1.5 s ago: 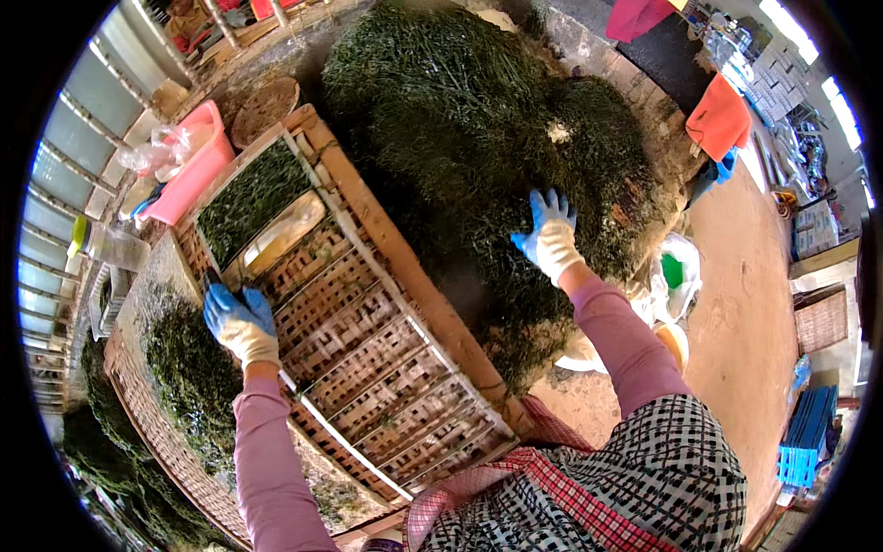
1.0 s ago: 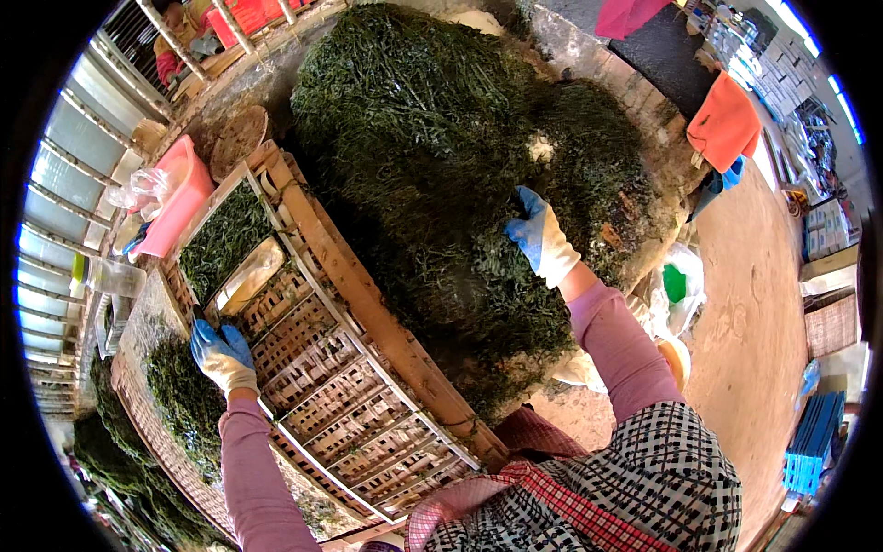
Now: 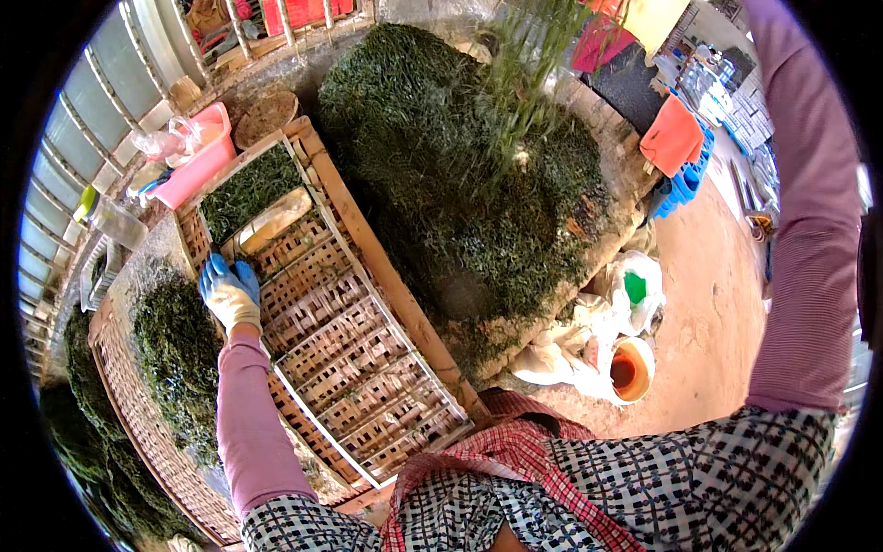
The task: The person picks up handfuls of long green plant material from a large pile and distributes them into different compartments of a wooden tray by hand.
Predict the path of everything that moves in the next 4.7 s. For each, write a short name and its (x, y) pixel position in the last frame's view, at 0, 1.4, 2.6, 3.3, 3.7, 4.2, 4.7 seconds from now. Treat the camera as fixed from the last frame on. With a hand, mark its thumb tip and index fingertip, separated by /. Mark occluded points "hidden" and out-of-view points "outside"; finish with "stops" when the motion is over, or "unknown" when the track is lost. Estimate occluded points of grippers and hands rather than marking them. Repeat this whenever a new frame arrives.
bunch of long green strands: (531, 55) (539, 197) (553, 174) (429, 132) (497, 294) (288, 281) (277, 260)
left hand: (235, 263)/(213, 252) (537, 171)/(548, 188) (582, 121)/(572, 116) (428, 152)/(393, 158) (482, 278)/(452, 301) (239, 330)/(251, 330) (255, 302)/(233, 276)
right hand: outside (554, 179)/(523, 157) (534, 122)/(531, 91) (551, 206)/(547, 196) (539, 270)/(450, 286) (349, 243)/(360, 247) (316, 233)/(324, 222)

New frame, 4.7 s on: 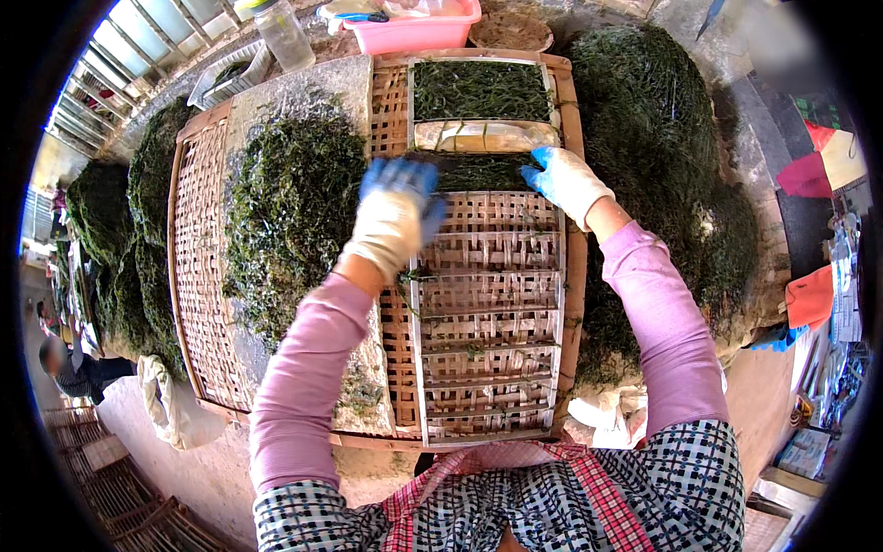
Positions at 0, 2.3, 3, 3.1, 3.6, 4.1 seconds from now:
bunch of long green strands: (476, 172) (528, 175) (476, 171) (482, 171) (479, 172) (473, 173)
left hand: (428, 199)/(416, 157) (494, 193)/(491, 172) (455, 191)/(447, 178) (459, 190)/(451, 175) (509, 207)/(500, 178) (559, 219)/(542, 184)

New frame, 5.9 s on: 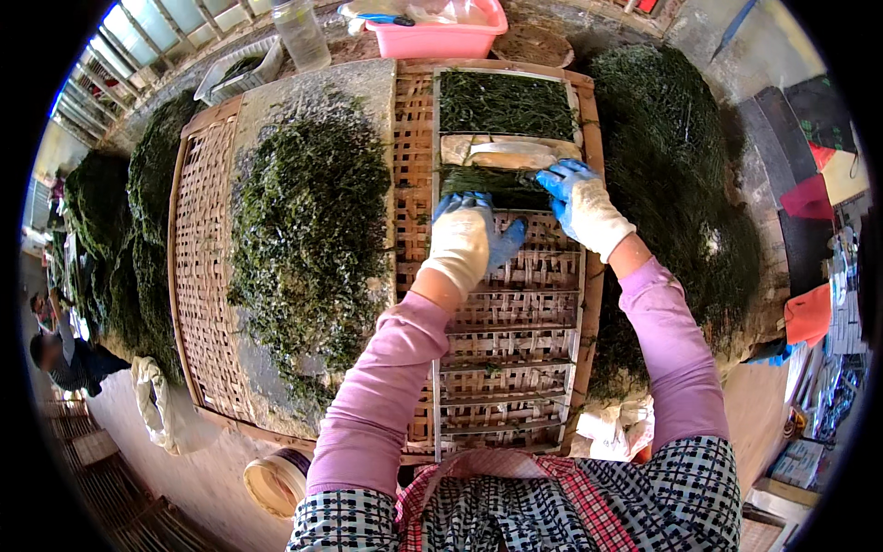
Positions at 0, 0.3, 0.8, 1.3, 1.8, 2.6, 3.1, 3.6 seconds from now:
wooden press block with handle: (509, 152) (509, 152) (512, 134) (499, 168) (511, 187) stops
bunch of long green strands: (499, 188) (508, 188) (503, 188) (516, 156) stops
bunch of long green strands: hidden hidden hidden hidden hidden (702, 227) (774, 201) (802, 239)
left hand: (513, 227)/(484, 202) (500, 200)/(482, 192) (473, 212)/(436, 176) (467, 206)/(418, 172) (461, 202)/(418, 171) (446, 200)/(420, 169) (452, 197)/(420, 168) (459, 196)/(430, 166)
right hand: (554, 190)/(540, 170) (537, 193)/(531, 178) (528, 156)/(527, 150) (528, 166)/(531, 167) (622, 297)/(641, 274) (746, 223)/(749, 195) unknown

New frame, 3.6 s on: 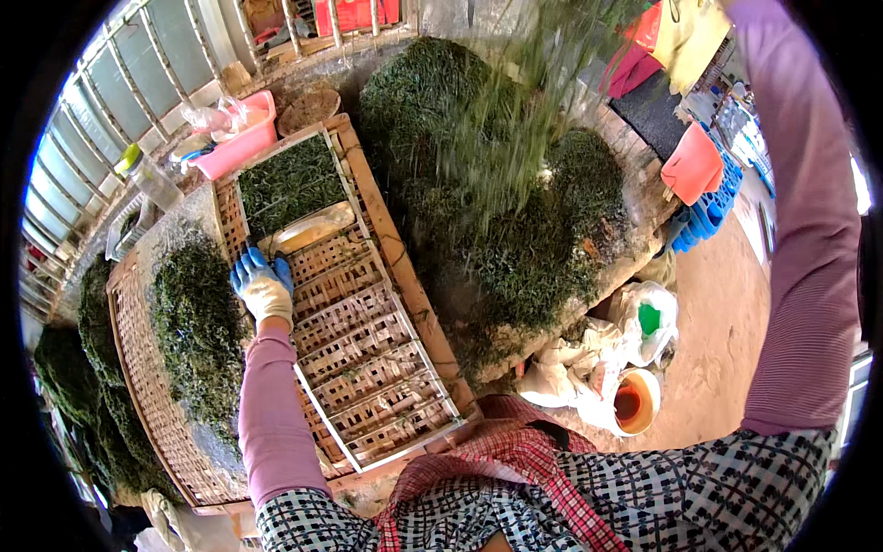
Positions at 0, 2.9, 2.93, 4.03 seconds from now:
bunch of long green strands: (531, 97) (543, 165) (543, 171) (481, 143)
left hand: (279, 256)/(252, 245) (528, 65)/(532, 68) (527, 78)/(530, 79) (460, 155)/(452, 142)
right hand: outside (558, 209)/(554, 183) (566, 199)/(566, 170) (562, 211)/(559, 200)

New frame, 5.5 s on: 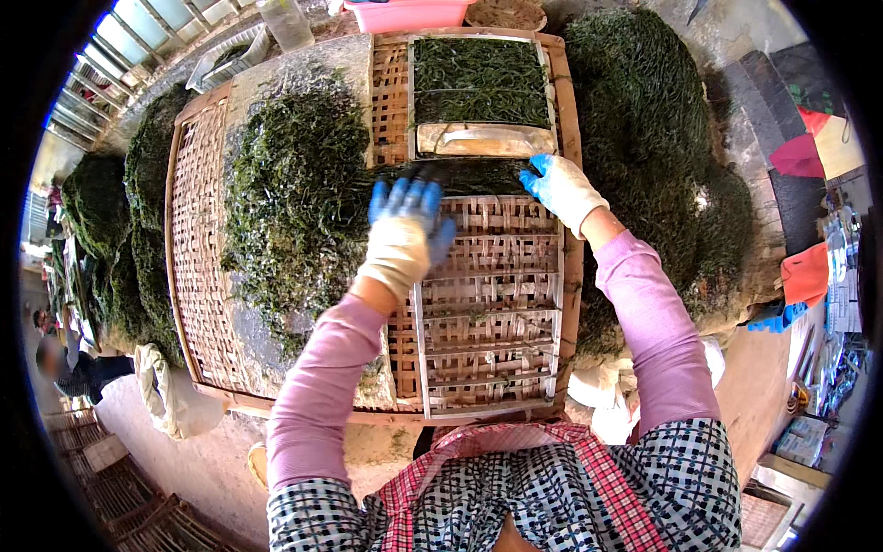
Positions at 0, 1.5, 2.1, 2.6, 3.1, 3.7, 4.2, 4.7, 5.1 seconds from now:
bunch of long green strands: (476, 177) (524, 180) (480, 177) (456, 178) (493, 176) (480, 178) (423, 181) (522, 178) (495, 179)
small clump of green scraps: hidden (342, 148) (343, 65) (473, 165) hidden hidden hidden hidden hidden
left hand: (447, 217)/(430, 177) (455, 199)/(435, 172) (486, 216)/(468, 185) (458, 226)/(444, 193) (470, 204)/(458, 182) (540, 224)/(524, 188) (530, 210)/(522, 205) (499, 220)/(472, 172) (479, 212)/(470, 200)
right hand: (527, 177)/(536, 171) (361, 163)/(350, 135) (366, 34)/(349, 23) (473, 167)/(475, 149) (547, 201)/(545, 181) (576, 198)/(577, 169) (473, 179)/(449, 156) (411, 169)/(402, 136) (399, 221)/(389, 204)

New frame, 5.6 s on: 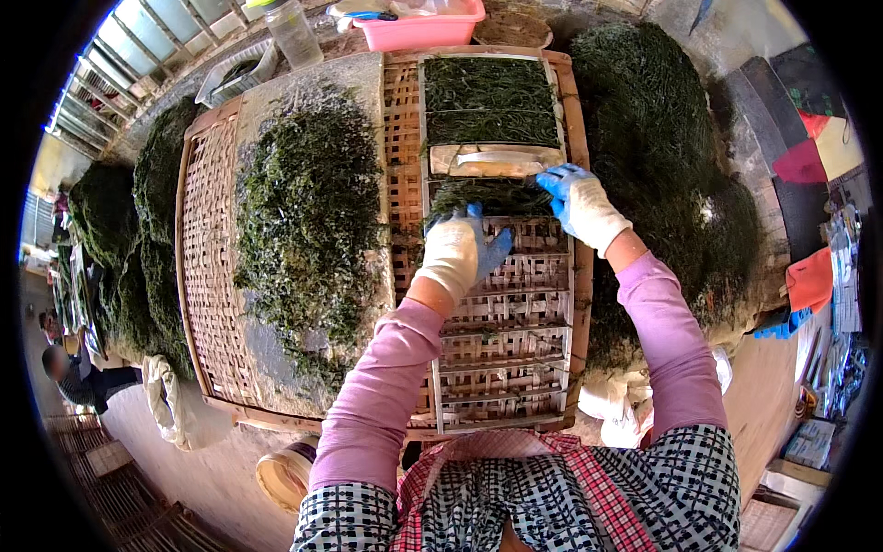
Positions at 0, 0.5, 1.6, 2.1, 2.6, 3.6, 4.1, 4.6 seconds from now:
wooden press block with handle: (495, 161) (495, 161) (487, 162) (508, 198) (520, 197) stops
bunch of long green strands: hidden hidden hidden hidden hidden (798, 228) (810, 215) (824, 198)
left hand: (505, 238)/(468, 212) (470, 218)/(459, 201) (465, 229)/(439, 202) (461, 222)/(425, 199) (431, 218)/(389, 193) (430, 215)/(410, 188) (437, 214)/(412, 190) (519, 189)/(501, 157)
right hand: (560, 196)/(541, 177) (526, 200)/(524, 182) (500, 160)/(513, 154) (560, 217)/(569, 196) (653, 280)/(681, 265) unknown

